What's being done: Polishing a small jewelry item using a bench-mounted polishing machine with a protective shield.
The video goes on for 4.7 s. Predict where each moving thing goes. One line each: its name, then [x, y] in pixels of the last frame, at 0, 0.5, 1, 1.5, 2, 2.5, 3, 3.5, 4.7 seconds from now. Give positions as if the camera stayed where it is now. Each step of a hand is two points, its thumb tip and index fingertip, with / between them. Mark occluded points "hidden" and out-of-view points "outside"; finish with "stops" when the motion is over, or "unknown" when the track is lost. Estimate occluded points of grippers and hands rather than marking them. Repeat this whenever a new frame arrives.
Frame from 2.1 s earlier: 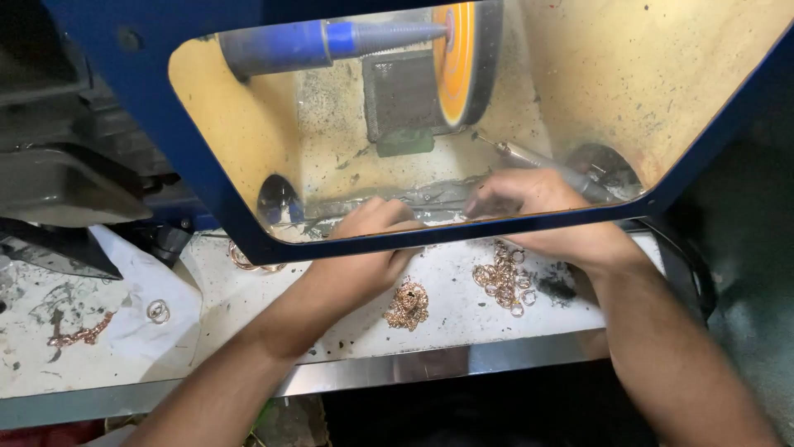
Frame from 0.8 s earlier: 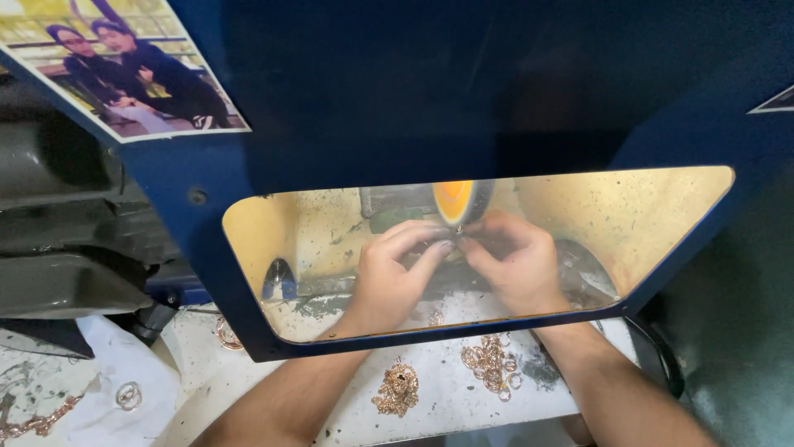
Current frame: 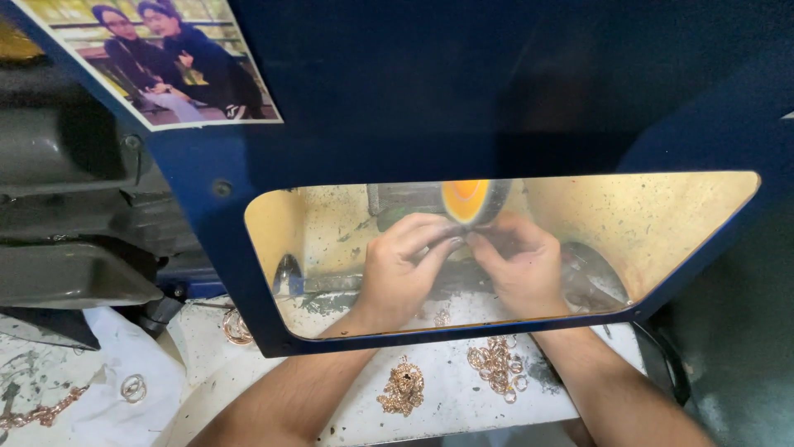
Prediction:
left hand: [460, 237]/[465, 229] [456, 237]/[463, 235] [460, 248]/[461, 235] [464, 243]/[460, 230] [457, 236]/[460, 233] [461, 239]/[465, 232] [463, 238]/[464, 229] [461, 241]/[465, 233] [442, 234]/[439, 238]
right hand: [465, 240]/[480, 230] [468, 240]/[480, 232] [460, 260]/[470, 248] [462, 255]/[473, 245] [466, 229]/[476, 226] [469, 234]/[480, 226] [471, 232]/[478, 223] [470, 237]/[478, 225] [457, 318]/[460, 306]

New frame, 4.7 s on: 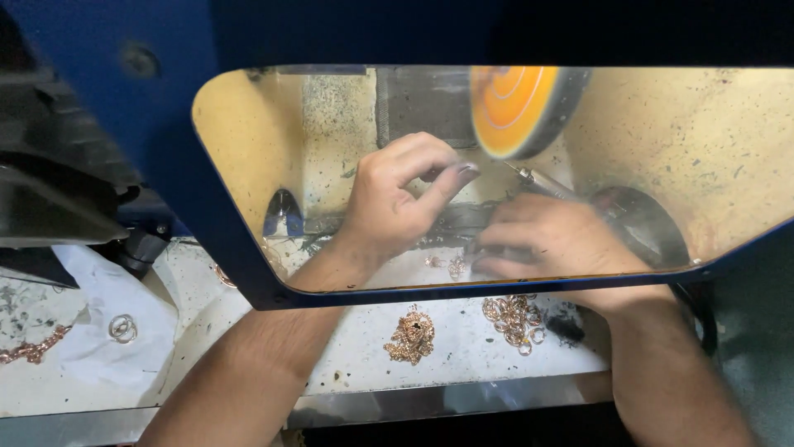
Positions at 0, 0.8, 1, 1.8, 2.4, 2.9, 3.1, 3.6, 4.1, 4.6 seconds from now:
small metal jewelry piece: hidden [497, 192] [493, 196] [495, 178] [490, 176] [488, 168] [482, 164] [479, 161] [491, 172] [483, 174]
left hand: [472, 170]/[467, 175] [500, 203]/[495, 185] [491, 201]/[489, 175] [492, 180]/[483, 161] [487, 177]/[489, 173] [489, 156]/[488, 152] [487, 159]/[484, 152] [488, 152]/[489, 145] [487, 168]/[491, 161] [473, 176]/[478, 168]
right hand: [477, 268]/[482, 255] [498, 201]/[507, 201] [495, 204]/[500, 208] [483, 194]/[494, 176] [493, 191]/[497, 175] [489, 169]/[482, 172] [486, 169]/[472, 174] [487, 168]/[467, 169] [490, 174]/[477, 176] [469, 189]/[474, 180]

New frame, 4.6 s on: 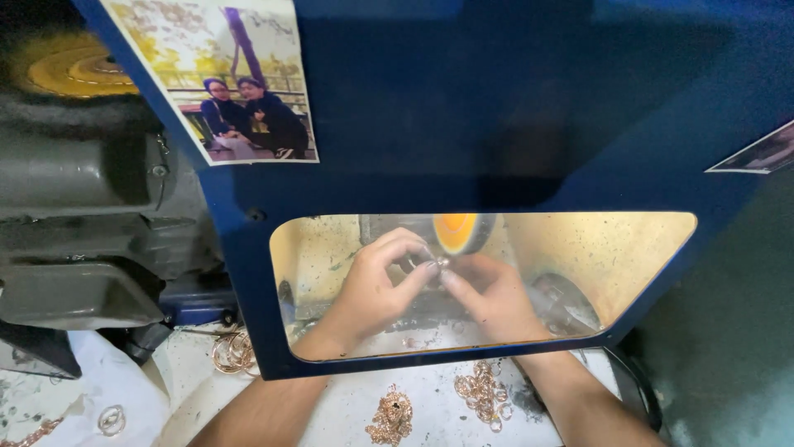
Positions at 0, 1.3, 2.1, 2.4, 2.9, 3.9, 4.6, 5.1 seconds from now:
right hand: [432, 275]/[437, 268] [439, 267]/[438, 268] [447, 272]/[449, 260] [455, 268]/[447, 271] [452, 266]/[444, 271] [448, 270]/[442, 273] [438, 285]/[443, 275] [445, 267]/[435, 274]

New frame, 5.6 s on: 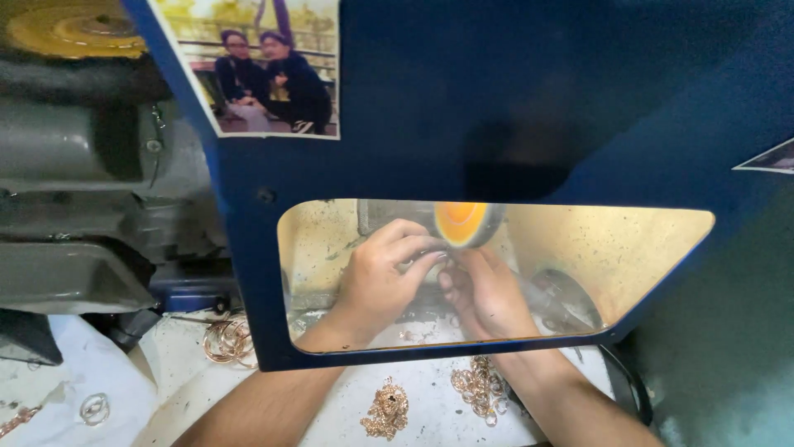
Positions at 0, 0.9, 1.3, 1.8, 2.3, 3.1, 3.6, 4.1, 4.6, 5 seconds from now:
left hand: [440, 251]/[441, 246] [441, 252]/[443, 248] [443, 268]/[444, 259] [429, 252]/[434, 252] [439, 261]/[443, 260] [441, 254]/[447, 248] [443, 260]/[449, 255] [448, 262]/[455, 255] [447, 259]/[455, 254] [450, 264]/[460, 257]
right hand: [452, 247]/[447, 247] [447, 248]/[446, 257] [445, 270]/[448, 267] [441, 271]/[447, 257] [442, 266]/[438, 262] [454, 248]/[442, 244] [449, 258]/[447, 262] [452, 258]/[461, 261] [449, 250]/[445, 245] [462, 259]/[455, 248]

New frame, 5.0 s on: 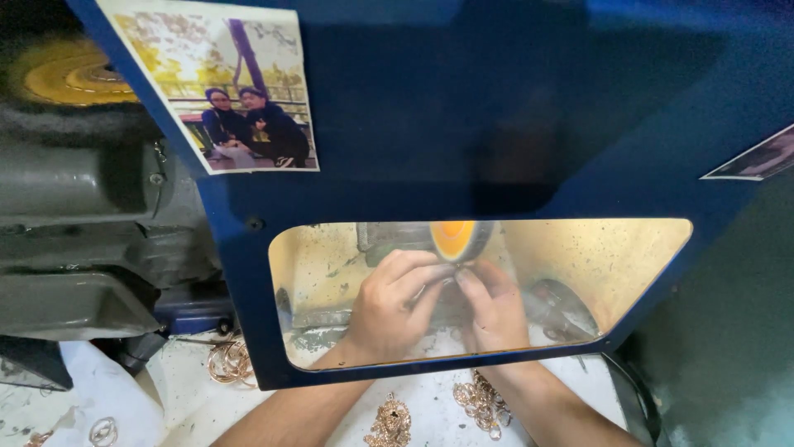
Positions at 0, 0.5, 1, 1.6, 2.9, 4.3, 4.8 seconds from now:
small metal jewelry piece: [457, 267] [460, 295] [464, 289] [453, 261] [473, 294] [461, 261] [475, 289]
left hand: [444, 276]/[453, 268] [451, 301]/[461, 292] [452, 293]/[464, 294] [440, 271]/[452, 264] [450, 307]/[471, 296] [445, 283]/[463, 267] [449, 308]/[472, 291]
right hand: [458, 270]/[451, 259] [462, 297]/[467, 296] [461, 291]/[469, 288] [452, 252]/[443, 257] [475, 297]/[484, 300] [469, 260]/[464, 261] [472, 296]/[481, 291]

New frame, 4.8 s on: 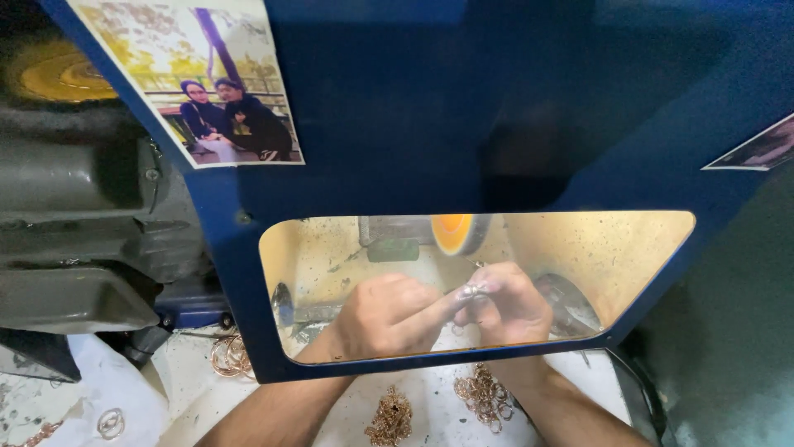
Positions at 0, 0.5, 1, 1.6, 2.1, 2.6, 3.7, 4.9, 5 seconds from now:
small metal jewelry piece: hidden hidden hidden hidden [434, 286] [440, 281] [445, 262] [439, 277] [439, 277]
left hand: [443, 311]/[467, 293] [407, 267]/[416, 289] [414, 265]/[404, 296] [412, 261]/[407, 292] [432, 280]/[434, 269] [438, 286]/[437, 269] [436, 260]/[420, 243] [431, 277]/[442, 263] [425, 278]/[436, 270]
right hand: [469, 298]/[477, 293] [460, 322]/[450, 314] [435, 345]/[430, 337] [415, 355]/[415, 341] [434, 303]/[438, 290] [440, 283]/[438, 273] [452, 267]/[440, 268] [435, 285]/[441, 272] [437, 284]/[442, 275]

